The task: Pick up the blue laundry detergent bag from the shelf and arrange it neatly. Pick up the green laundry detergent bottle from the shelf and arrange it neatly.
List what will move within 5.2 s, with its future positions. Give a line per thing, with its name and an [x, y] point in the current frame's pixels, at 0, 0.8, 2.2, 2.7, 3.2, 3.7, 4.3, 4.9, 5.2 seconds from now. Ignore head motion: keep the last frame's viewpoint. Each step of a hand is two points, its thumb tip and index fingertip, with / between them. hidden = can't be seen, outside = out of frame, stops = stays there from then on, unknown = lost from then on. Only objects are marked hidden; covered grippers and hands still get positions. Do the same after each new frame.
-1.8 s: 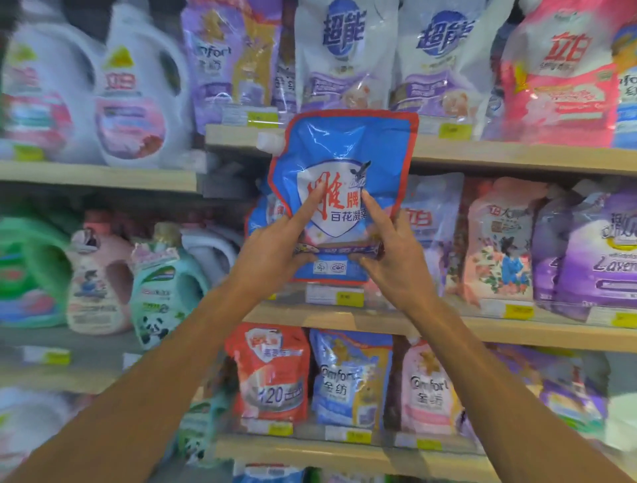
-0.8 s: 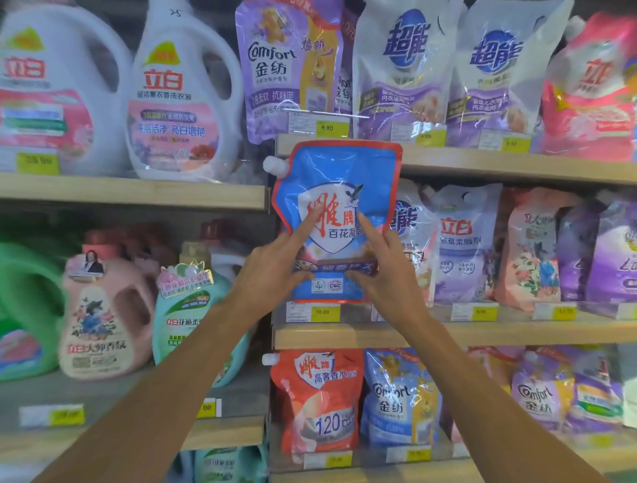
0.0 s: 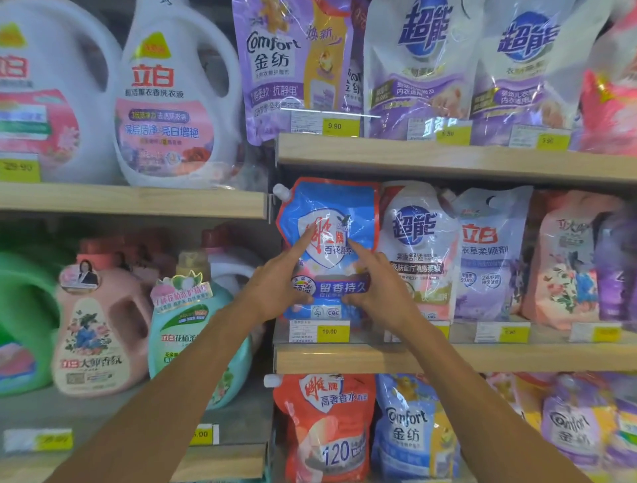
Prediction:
mint green detergent bottle with panda label: [194, 334] [194, 334] [194, 334] [192, 338] [185, 338] [119, 332] outside outside outside
left hand: [311, 299]/[314, 223] [231, 339]/[243, 277] [112, 383]/[102, 301] [171, 367]/[161, 283] [167, 368]/[141, 285] [91, 378]/[34, 264] outside outside outside
right hand: [341, 297]/[348, 237] [310, 317]/[319, 286] [170, 367]/[194, 303] [197, 366]/[223, 289] [198, 376]/[221, 297] [140, 382]/[159, 283] outside/[140, 477] outside outside

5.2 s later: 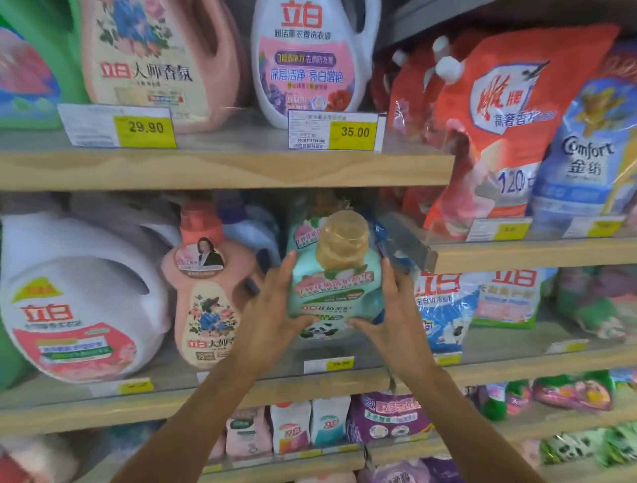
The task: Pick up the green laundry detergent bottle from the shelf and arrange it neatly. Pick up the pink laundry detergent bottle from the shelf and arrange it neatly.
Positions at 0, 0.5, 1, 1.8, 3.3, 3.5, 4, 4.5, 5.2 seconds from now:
pink detergent bottle with floral label: [211, 297] [211, 297] [211, 297] [211, 297] [211, 297] [210, 298] [227, 295] [227, 297] [229, 291]
left hand: [316, 316]/[289, 245] [325, 314]/[297, 242] [310, 302]/[303, 233] unknown
right hand: [348, 320]/[387, 252] [351, 318]/[382, 249] [359, 317]/[368, 256] unknown

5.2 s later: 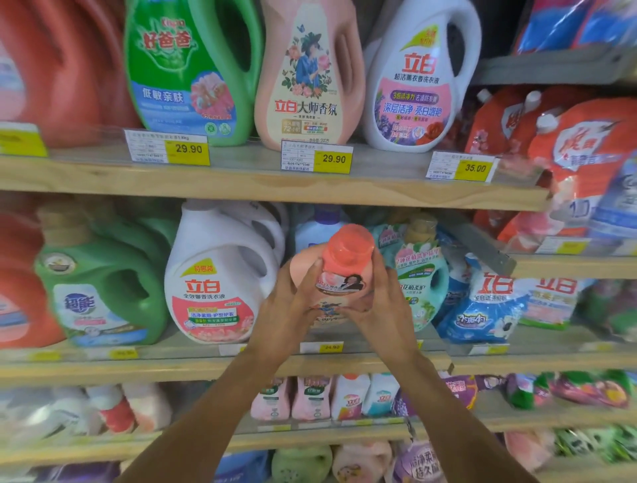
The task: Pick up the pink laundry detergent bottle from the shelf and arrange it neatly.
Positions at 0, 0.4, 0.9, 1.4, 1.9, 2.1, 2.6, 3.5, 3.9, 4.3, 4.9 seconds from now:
pink detergent bottle with floral label: [334, 279] [347, 273] [387, 143] outside outside outside outside [320, 45] [320, 45] [320, 34] [311, 28]
left hand: [317, 324]/[318, 255] [338, 326]/[333, 212] unknown
right hand: [335, 312]/[375, 246] [360, 321]/[425, 202] [446, 219]/outside outside outside outside [332, 12]/outside [334, 62]/outside [333, 67]/outside [349, 49]/outside outside

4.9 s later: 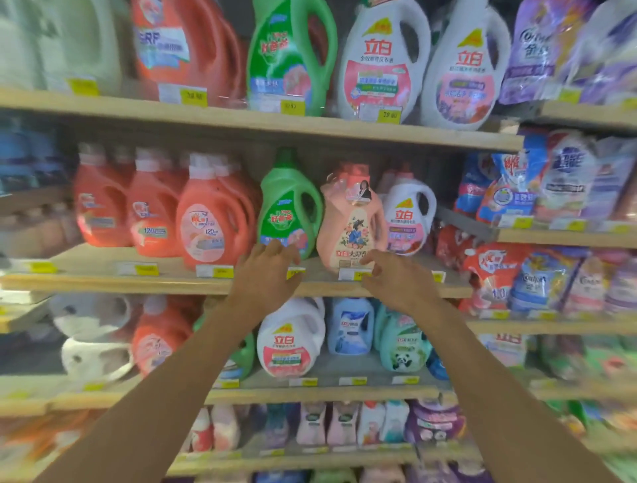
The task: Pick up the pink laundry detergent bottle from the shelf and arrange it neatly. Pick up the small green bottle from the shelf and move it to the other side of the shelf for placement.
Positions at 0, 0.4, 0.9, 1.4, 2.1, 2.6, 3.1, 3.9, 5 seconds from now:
small teal bottle with white cap: [277, 425] [277, 425] [277, 425] [277, 425] [277, 425] [277, 425] [277, 425] [272, 420] [259, 439]
left hand: [303, 273]/[296, 258] [270, 293]/[260, 275] [214, 322]/[202, 298] [188, 333]/[182, 313] [238, 385]/[237, 354] [252, 421]/[253, 395] [257, 438]/[258, 411] [276, 436]/[264, 406] [264, 456]/[250, 430]
right hand: [364, 278]/[361, 262] [359, 300]/[357, 264] [326, 310]/[325, 270] [267, 337]/[271, 297] [271, 379]/[278, 350] [274, 417]/[282, 387] [275, 431]/[282, 404] [272, 434]/[280, 404] [262, 452]/[266, 428]

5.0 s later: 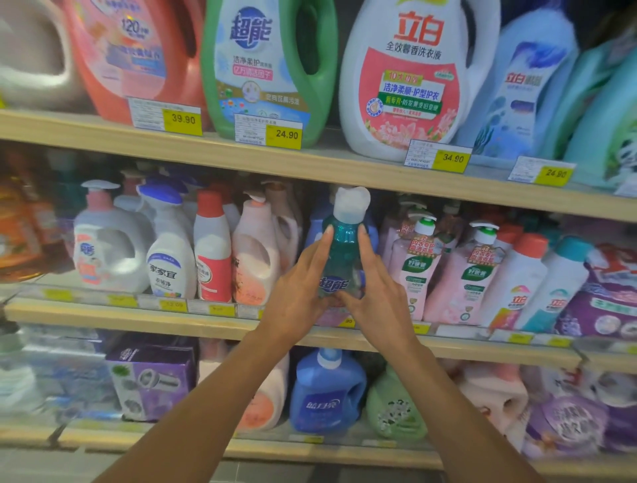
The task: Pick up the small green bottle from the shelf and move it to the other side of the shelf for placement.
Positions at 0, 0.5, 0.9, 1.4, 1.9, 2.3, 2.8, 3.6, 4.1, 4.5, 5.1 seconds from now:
small teal bottle with white cap: [339, 259] [225, 266] outside outside outside outside outside outside [23, 215] [14, 217] outside
left hand: [343, 300]/[329, 227] [246, 311]/[195, 221] [24, 335]/outside outside outside outside [3, 251]/outside [22, 242]/outside [40, 248]/outside [37, 249]/outside outside
right hand: [337, 293]/[364, 227] [238, 299]/[245, 217] [36, 320]/outside outside outside outside [4, 251]/outside [18, 243]/[8, 172] [35, 244]/[44, 198] [30, 242]/[30, 181] outside

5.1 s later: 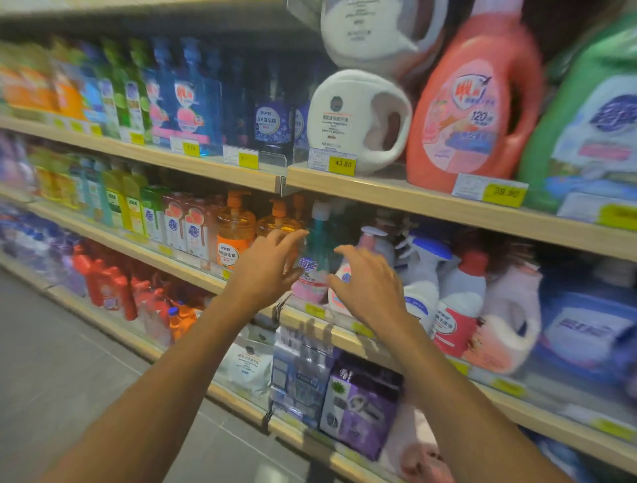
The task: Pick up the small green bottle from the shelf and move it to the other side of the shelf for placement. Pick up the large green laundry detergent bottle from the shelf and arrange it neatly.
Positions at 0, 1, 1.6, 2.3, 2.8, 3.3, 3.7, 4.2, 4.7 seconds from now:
left hand: [303, 267]/[303, 229] [409, 253]/[392, 237] unknown
right hand: [326, 271]/[336, 247] [463, 274]/[477, 278] unknown

